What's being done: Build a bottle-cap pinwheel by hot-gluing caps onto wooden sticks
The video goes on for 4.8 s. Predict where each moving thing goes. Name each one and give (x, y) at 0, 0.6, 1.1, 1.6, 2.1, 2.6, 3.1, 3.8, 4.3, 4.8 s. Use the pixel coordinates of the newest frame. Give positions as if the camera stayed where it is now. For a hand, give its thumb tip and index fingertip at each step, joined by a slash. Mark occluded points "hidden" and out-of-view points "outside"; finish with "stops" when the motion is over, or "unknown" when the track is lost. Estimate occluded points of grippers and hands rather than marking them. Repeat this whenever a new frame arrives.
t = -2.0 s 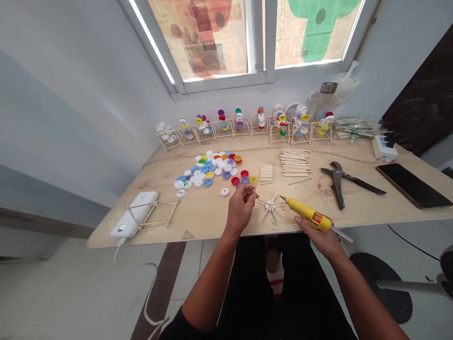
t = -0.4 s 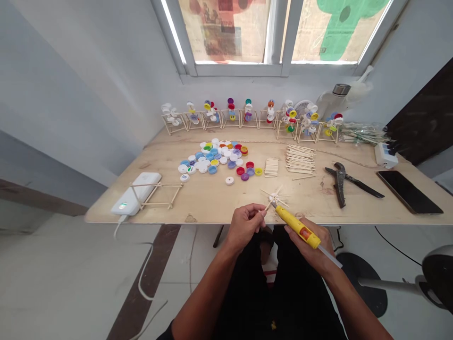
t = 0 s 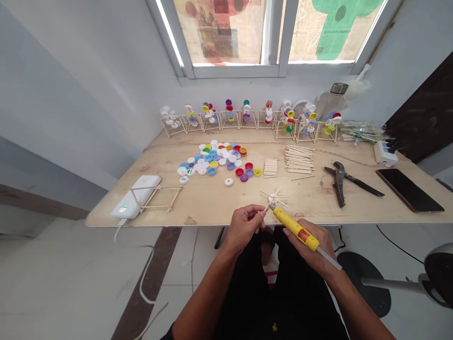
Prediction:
yellow hot glue gun: (297, 230) (298, 230) (301, 228) (314, 217) (314, 213) (313, 214) (313, 214) (313, 215) (313, 214) (305, 208)
short wooden stick: (265, 211) (267, 209) (267, 207) (264, 198) (266, 199) (267, 198) (267, 198) stops
left hand: (269, 212)/(268, 212) (269, 211)/(268, 211) (269, 211)/(268, 211) (264, 203)/(263, 206) (262, 203)/(263, 205) (262, 201)/(263, 204) (263, 202)/(264, 204) (263, 203)/(263, 209) (266, 206)/(269, 203) (266, 206)/(269, 203)
right hand: (287, 230)/(301, 242) (289, 230)/(302, 241) (288, 230)/(302, 241) (297, 220)/(298, 218) (298, 215)/(300, 218) (297, 216)/(298, 215) (297, 216)/(297, 216) (296, 216)/(297, 217) (298, 216)/(297, 216) (293, 212)/(294, 212)

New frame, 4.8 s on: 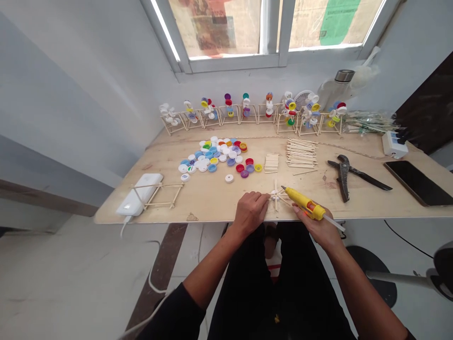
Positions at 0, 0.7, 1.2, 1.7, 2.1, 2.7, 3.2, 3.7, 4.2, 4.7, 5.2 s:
yellow hot glue gun: (306, 204) (302, 205) (302, 206) (306, 205) (323, 202) stops
left hand: (267, 202)/(270, 199) (266, 202)/(272, 199) (267, 201)/(271, 200) (266, 204)/(270, 193) (258, 205)/(260, 203) (258, 183)/(260, 186) (267, 174)/(269, 176) (267, 175)/(271, 174) (259, 181)/(262, 182) (262, 186)/(265, 186) (266, 200)/(266, 200)
right hand: (294, 208)/(296, 208) (291, 211)/(292, 211) (291, 211)/(292, 208) (294, 211)/(294, 208) (307, 205)/(307, 201) (312, 204)/(312, 203) stops

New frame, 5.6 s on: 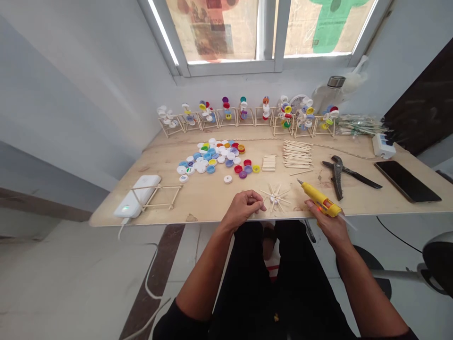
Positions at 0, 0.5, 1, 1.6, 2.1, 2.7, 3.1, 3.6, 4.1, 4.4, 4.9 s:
yellow hot glue gun: (321, 200) (304, 221) (301, 223) (301, 220) (301, 223) (301, 223) (302, 222) (311, 214) (316, 207) stops
short wooden stick: (259, 205) (268, 200) (266, 203) (266, 202) (267, 202) (267, 202) (266, 202) (268, 202) (268, 198) stops
right hand: (307, 203)/(310, 203) (291, 224)/(295, 226) (288, 223)/(296, 230) (289, 221)/(298, 230) (289, 222)/(301, 233) (288, 222)/(302, 233) (289, 223)/(301, 233) (296, 216)/(302, 222) (299, 208)/(300, 208) (299, 209)/(299, 207) (298, 210)/(299, 211)

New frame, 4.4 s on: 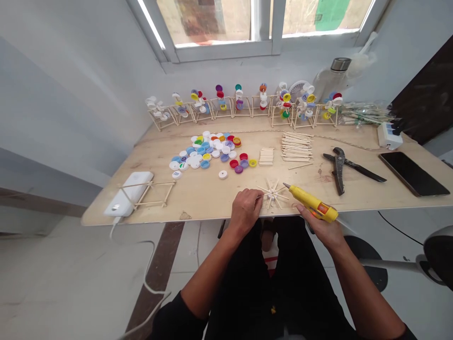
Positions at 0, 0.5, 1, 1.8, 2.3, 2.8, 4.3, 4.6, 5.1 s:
yellow hot glue gun: (314, 204) (314, 204) (313, 205) (313, 205) (313, 205) (314, 206) (347, 170) stops
left hand: (260, 198)/(263, 199) (261, 199)/(264, 199) (262, 199)/(264, 200) (261, 198)/(265, 200) (262, 198)/(264, 197) (258, 200)/(261, 197) (246, 198)/(250, 191) (226, 189)/(229, 181) (223, 177)/(227, 170)
right hand: (297, 206)/(298, 204) (296, 207)/(298, 208) (297, 207)/(297, 207) (296, 207)/(297, 206) (296, 207)/(297, 206) (298, 208)/(301, 209) (353, 182)/(354, 170) (364, 189)/(365, 174) (342, 206)/(342, 192)

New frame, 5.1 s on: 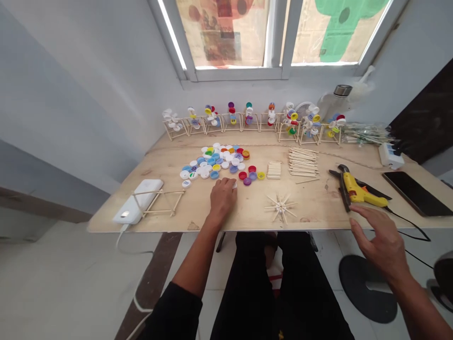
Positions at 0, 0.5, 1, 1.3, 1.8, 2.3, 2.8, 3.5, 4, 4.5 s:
yellow hot glue gun: (356, 190) (356, 190) (356, 190) (356, 190) (353, 186) (355, 188) (331, 209) (308, 211) (306, 210) (304, 210)
white bottle cap with center hole: (234, 185) (283, 231) (287, 242) (267, 227) (242, 211) (256, 210) hidden hidden hidden hidden
left hand: (234, 189)/(238, 182) (285, 235)/(283, 223) (291, 241)/(288, 229) (271, 228)/(270, 218) (257, 207)/(255, 205) (264, 209)/(265, 208) (268, 208)/(269, 208) stops
right hand: (353, 222)/(351, 208) (294, 244)/(289, 226) (291, 252)/(286, 234) (334, 221)/(330, 207) (366, 202)/(362, 187) (361, 199)/(360, 190) (323, 217)/(324, 217) (304, 219)/(314, 223) stops

